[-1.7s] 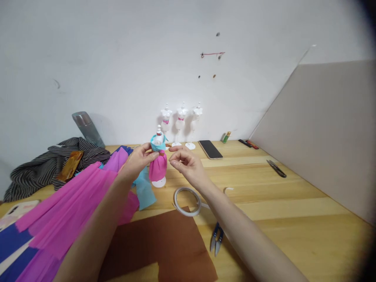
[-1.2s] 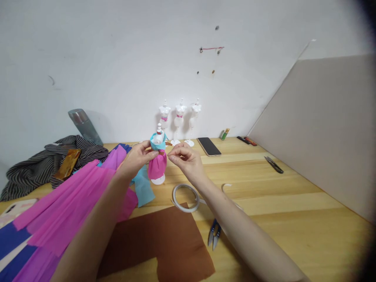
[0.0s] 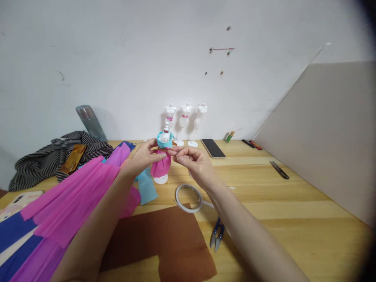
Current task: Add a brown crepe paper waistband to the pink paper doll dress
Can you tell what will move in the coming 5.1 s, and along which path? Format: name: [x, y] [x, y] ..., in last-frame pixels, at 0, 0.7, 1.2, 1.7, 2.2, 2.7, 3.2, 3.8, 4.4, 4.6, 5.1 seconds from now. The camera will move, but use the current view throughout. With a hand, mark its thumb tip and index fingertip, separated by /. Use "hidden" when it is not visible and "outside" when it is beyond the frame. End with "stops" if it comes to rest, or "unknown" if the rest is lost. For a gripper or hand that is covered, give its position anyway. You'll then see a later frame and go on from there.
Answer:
left hand: [167, 157]/[168, 144] [167, 156]/[170, 144] [168, 155]/[172, 146] [171, 157]/[170, 145] [169, 153]/[169, 147] [166, 151]/[166, 150] [166, 149]/[167, 147] [167, 150]/[167, 148] [170, 151]/[171, 146] [169, 152]/[170, 146] [172, 153]/[172, 150]
right hand: [176, 157]/[178, 159] [176, 156]/[177, 158] [175, 157]/[178, 160] [178, 156]/[180, 159] [182, 156]/[183, 159] [185, 152]/[188, 156] [185, 154]/[189, 157] [183, 157]/[187, 160] [182, 158]/[187, 162] [184, 157]/[189, 161] [188, 160]/[193, 163]

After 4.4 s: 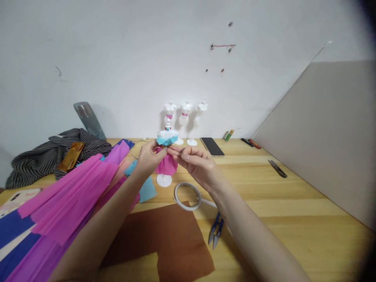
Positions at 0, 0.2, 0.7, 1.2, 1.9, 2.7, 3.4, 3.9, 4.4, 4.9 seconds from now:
left hand: [169, 149]/[170, 144] [169, 150]/[170, 144] [172, 151]/[171, 148] [170, 151]/[171, 148] [161, 147]/[161, 154] [170, 155]/[172, 146] [170, 150]/[173, 146] [165, 150]/[171, 147] [167, 149]/[171, 152] [167, 149]/[170, 153]
right hand: [182, 156]/[186, 160] [184, 155]/[189, 159] [188, 158]/[193, 161] [188, 161]/[192, 163] [188, 161]/[191, 163] [185, 161]/[189, 164] [184, 161]/[188, 164] [177, 167]/[181, 171] [173, 162]/[167, 166] [170, 163]/[170, 169]

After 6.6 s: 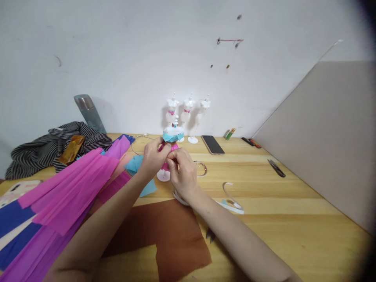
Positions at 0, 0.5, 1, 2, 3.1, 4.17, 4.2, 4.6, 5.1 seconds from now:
mini mannequin in pink and turquoise paper dress: [171, 150] [168, 149] [170, 150] [171, 150] [171, 151] [179, 153] [179, 153] [176, 157] [174, 156]
brown crepe paper strip: [172, 144] [169, 142] [170, 143] [172, 144] [172, 144] [179, 147] [180, 147] [177, 152] [175, 150]
left hand: [169, 144]/[172, 146] [167, 142]/[170, 145] [168, 143]/[172, 145] [169, 143]/[171, 147] [169, 145]/[173, 148] [173, 150]/[181, 153] [173, 151]/[181, 155] [177, 151]/[178, 149] [173, 149]/[177, 147]
right hand: [171, 157]/[170, 166] [169, 159]/[163, 160] [173, 159]/[167, 162] [167, 166]/[163, 160] [175, 156]/[172, 157] [182, 146]/[180, 142] [182, 146]/[181, 142] [179, 150]/[180, 146] [181, 150]/[179, 149]

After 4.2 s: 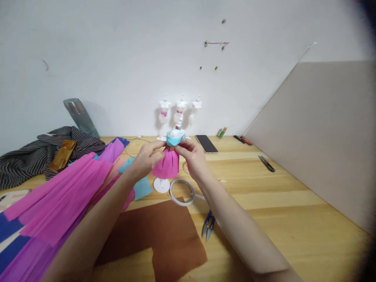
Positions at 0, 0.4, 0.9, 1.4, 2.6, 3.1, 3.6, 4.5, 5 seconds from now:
mini mannequin in pink and turquoise paper dress: [171, 154] [168, 158] [166, 158] [167, 157] [165, 157] [161, 154] [153, 147] [153, 153] [155, 168]
blue thread snips: [209, 225] [209, 225] [209, 225] [209, 225] [209, 225] [209, 225] [210, 226] [229, 218] [206, 159]
brown crepe paper strip: [171, 149] [169, 153] [167, 152] [168, 151] [168, 151] [169, 145] [160, 135] [158, 136] [168, 155]
left hand: [164, 153]/[173, 156] [168, 153]/[170, 151] [165, 151]/[169, 148] [167, 150]/[173, 147] [173, 154]/[172, 147] [166, 148]/[167, 142] [154, 138]/[156, 135] [152, 139]/[154, 142] [161, 154]/[165, 152]
right hand: [174, 148]/[172, 143] [171, 151]/[171, 147] [173, 151]/[171, 150] [172, 151]/[169, 150] [172, 151]/[172, 154] [199, 144]/[197, 146] [218, 221]/[201, 218] [230, 208]/[216, 212] [209, 153]/[198, 161]

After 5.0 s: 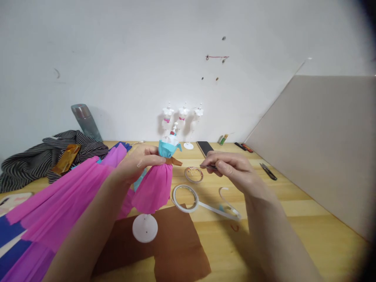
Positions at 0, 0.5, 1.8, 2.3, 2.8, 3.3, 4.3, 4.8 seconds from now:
mini mannequin in pink and turquoise paper dress: [160, 174] [171, 170] [182, 169] [185, 172] [187, 173] [173, 157] [179, 163] [182, 165]
blue thread snips: [211, 166] [199, 159] [200, 160] [201, 161] [204, 161] [228, 155] [201, 162] [202, 162]
brown crepe paper strip: [173, 161] [175, 145] [188, 152] [191, 154] [189, 156] [171, 144] [179, 153] [183, 155]
left hand: [166, 160]/[170, 158] [168, 149]/[171, 154] [181, 160]/[183, 150] [182, 162]/[187, 152] [183, 162]/[188, 153] [168, 147]/[171, 142] [176, 156]/[177, 149] [179, 160]/[181, 151]
right hand: [213, 161]/[202, 167] [197, 163]/[189, 157] [198, 166]/[189, 153] [199, 166]/[190, 155] [201, 166]/[191, 158] [228, 154]/[208, 155] [197, 166]/[185, 155] [198, 166]/[185, 155]

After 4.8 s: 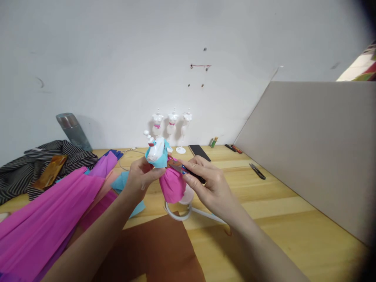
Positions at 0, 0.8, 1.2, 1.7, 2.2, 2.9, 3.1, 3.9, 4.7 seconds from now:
mini mannequin in pink and turquoise paper dress: [169, 173] [171, 175] [171, 175] [170, 176] [170, 174] [156, 160] [150, 157] [145, 158] [160, 171]
blue thread snips: [185, 170] [186, 170] [186, 170] [186, 171] [187, 171] [193, 224] [182, 229] [173, 189] [175, 200]
brown crepe paper strip: [170, 162] [170, 164] [169, 165] [169, 166] [169, 166] [154, 150] [148, 148] [148, 150] [164, 165]
left hand: [165, 168]/[168, 158] [165, 169]/[166, 165] [166, 170]/[168, 160] [166, 169]/[167, 160] [166, 169]/[170, 160] [151, 155]/[155, 149] [145, 152]/[147, 146] [148, 152]/[148, 147] [162, 167]/[165, 161]
right hand: [184, 173]/[172, 163] [186, 174]/[173, 166] [186, 173]/[174, 164] [184, 176]/[174, 166] [186, 176]/[175, 166] [196, 229]/[191, 237] [186, 236]/[181, 231] [172, 188]/[175, 188] [172, 181]/[172, 186]

